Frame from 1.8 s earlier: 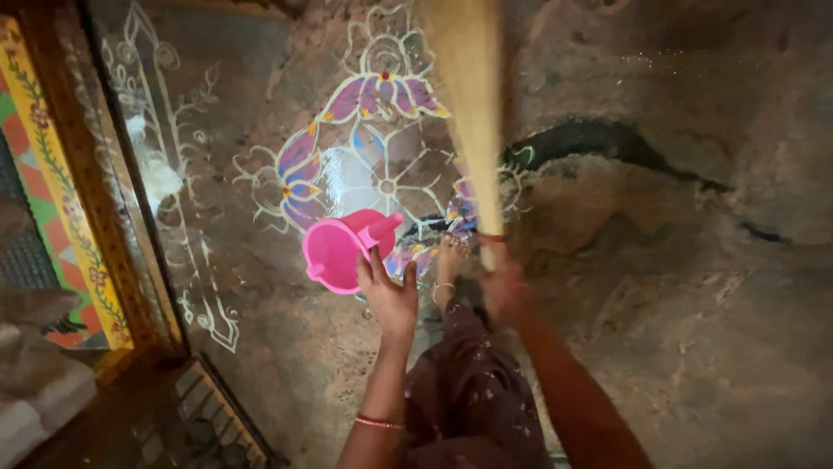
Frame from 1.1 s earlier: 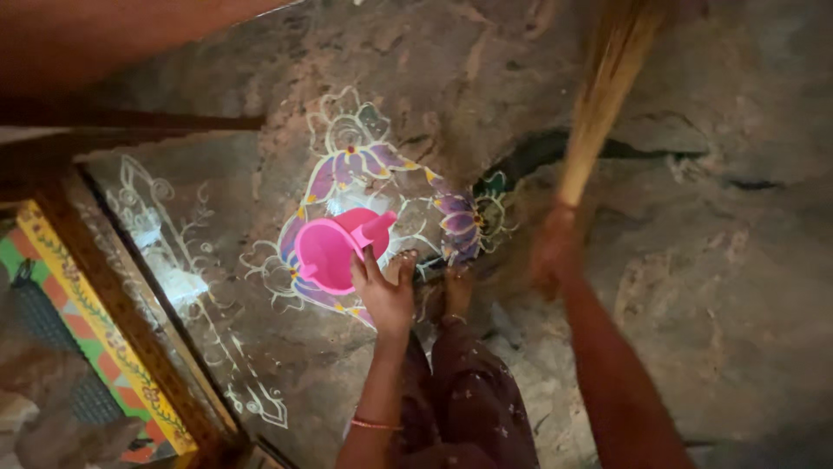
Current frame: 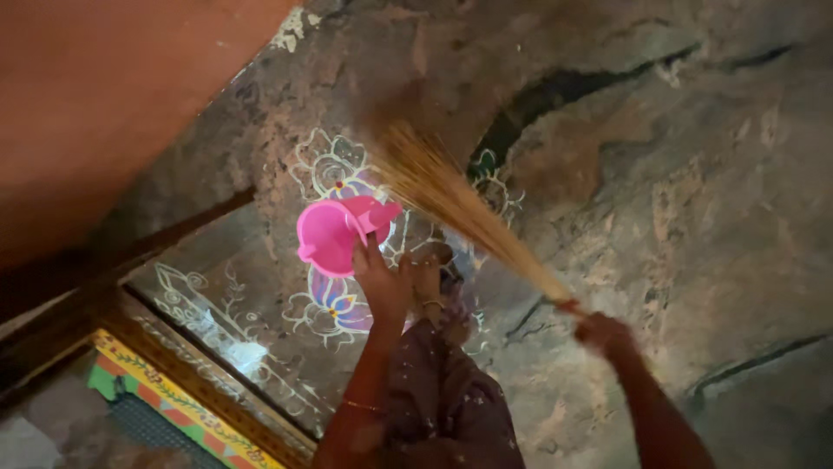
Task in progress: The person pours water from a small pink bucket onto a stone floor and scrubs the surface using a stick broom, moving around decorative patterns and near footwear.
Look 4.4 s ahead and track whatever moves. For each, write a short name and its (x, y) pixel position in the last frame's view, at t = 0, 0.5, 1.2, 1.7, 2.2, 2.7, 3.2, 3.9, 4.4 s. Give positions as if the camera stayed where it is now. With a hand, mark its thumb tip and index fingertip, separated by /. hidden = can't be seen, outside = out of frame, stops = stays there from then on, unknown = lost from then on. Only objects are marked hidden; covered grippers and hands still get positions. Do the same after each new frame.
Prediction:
small pink plastic mug: (345, 232) (394, 236) (358, 242) (418, 289) (470, 362) (521, 381) (491, 332) (493, 313) (499, 327)
stick broom with red band: (475, 224) (632, 184) (588, 197) (620, 317) outside outside outside outside outside
left hand: (407, 257)/(368, 231) (453, 269)/(419, 234) (421, 265)/(382, 237) (475, 322)/(444, 283) (545, 410)/(515, 358) (573, 447)/(559, 390) (546, 400)/(523, 333) (535, 384)/(513, 325) (542, 406)/(525, 343)
right hand: (575, 328)/(580, 315) (573, 289)/(599, 270) (504, 261)/(524, 252) (572, 364)/(575, 346) outside outside outside outside outside

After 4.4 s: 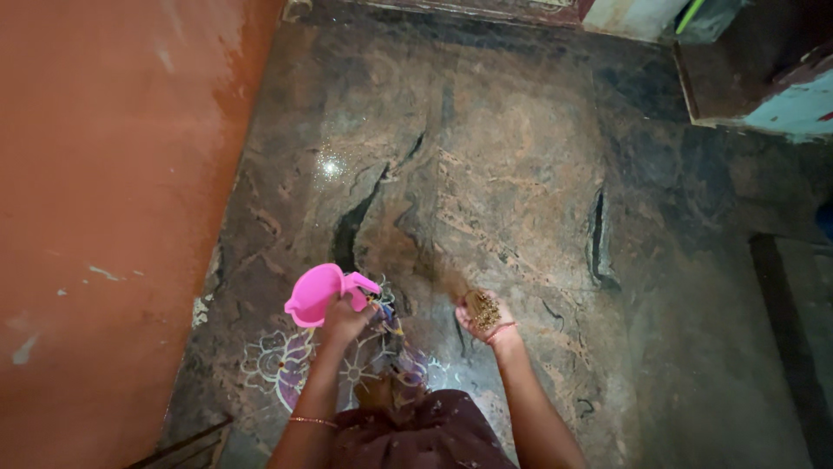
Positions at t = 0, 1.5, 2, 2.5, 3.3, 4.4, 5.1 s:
small pink plastic mug: (328, 293) (338, 295) (341, 300) (340, 306) (354, 303) (346, 307) (354, 301)
stick broom with red band: (472, 298) (481, 309) (483, 302) (482, 319) (485, 317) (481, 310) (476, 279)
left hand: (376, 306)/(356, 295) (385, 312)/(360, 297) (390, 312)/(364, 297) (390, 317)/(365, 305) (391, 322)/(373, 308) (384, 319)/(360, 304) (391, 311)/(370, 299)
right hand: (480, 288)/(468, 291) (487, 298)/(474, 299) (480, 303)/(473, 307) (481, 309)/(476, 312) (484, 307)/(484, 313) (481, 302)/(478, 309) (477, 304)/(470, 306)

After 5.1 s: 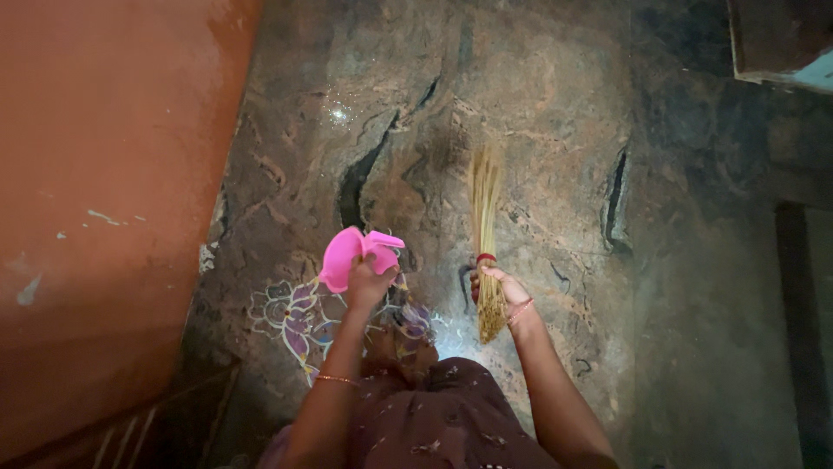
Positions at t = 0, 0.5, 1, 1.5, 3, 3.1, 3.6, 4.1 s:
small pink plastic mug: (358, 258) (354, 262) (371, 259) (406, 255) (625, 190) (638, 190) (708, 176) (724, 151)
stick broom with red band: (485, 241) (476, 259) (478, 242) (465, 209) (581, 122) (600, 122) (710, 108) (764, 103)
left hand: (396, 270)/(374, 256) (393, 269)/(372, 258) (388, 276)/(384, 265) (426, 245)/(420, 254) (625, 196)/(611, 187) (639, 196)/(625, 185) (709, 177)/(696, 169) (728, 140)/(712, 145)
right hand: (484, 267)/(477, 269) (477, 273)/(471, 274) (477, 269)/(470, 271) (470, 269)/(460, 265) (664, 300)/(613, 291) (678, 289)/(625, 278) (673, 232)/(670, 219) (722, 209)/(730, 201)

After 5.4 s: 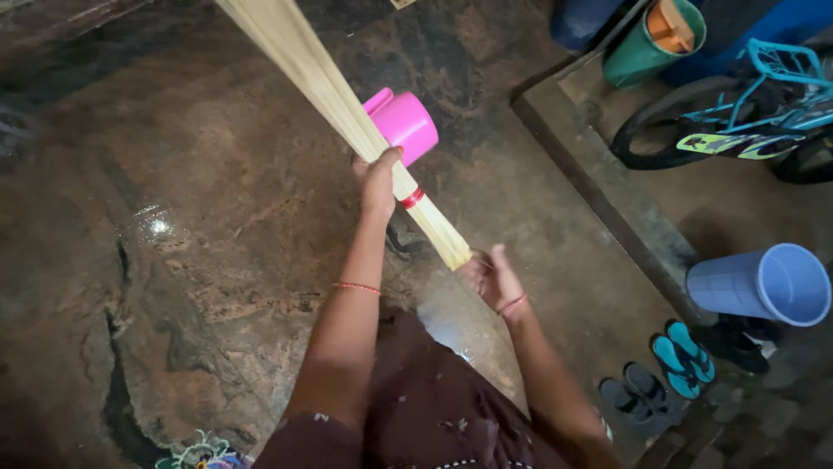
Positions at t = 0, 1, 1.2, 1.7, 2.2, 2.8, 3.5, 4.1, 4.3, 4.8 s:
small pink plastic mug: (398, 128) (377, 189) (377, 204) (363, 234) (438, 261) (491, 264) (470, 217) (456, 224) (470, 221) (513, 228)
stick broom with red band: (349, 117) (311, 129) (327, 133) (451, 241) (561, 300) (562, 279) (540, 209) (461, 200) (517, 192) (540, 202)
left hand: (400, 153)/(388, 138) (375, 193)/(367, 183) (380, 197)/(370, 186) (397, 228)/(384, 226) (473, 254)/(454, 249) (522, 279)/(505, 265) (505, 228)/(488, 216) (485, 231)/(464, 226) (500, 229)/(480, 223) (543, 221)/(518, 224)
right hand: (487, 251)/(465, 255) (415, 231)/(407, 240) (374, 258)/(370, 258) (446, 270)/(444, 267) (563, 295)/(552, 296) (571, 301)/(561, 303) (543, 245)/(542, 241) (496, 254)/(492, 243) (519, 247)/(520, 235) (555, 247)/(553, 243)

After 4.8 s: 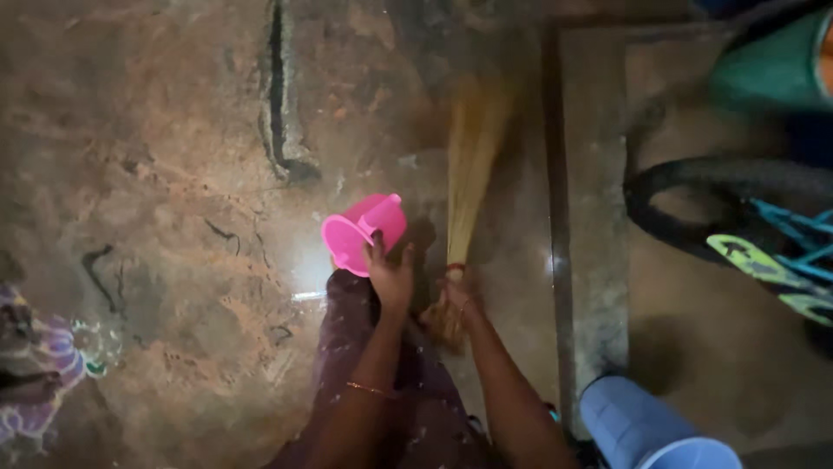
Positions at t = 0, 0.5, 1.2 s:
small pink plastic mug: (363, 232) (353, 209) (358, 133)
stick broom with red band: (463, 208) (449, 123) (485, 108)
left hand: (410, 246)/(377, 230) (398, 220)/(365, 208) (411, 138)/(374, 132)
right hand: (437, 276)/(447, 267) (450, 229)/(466, 211) (458, 184)/(480, 171)

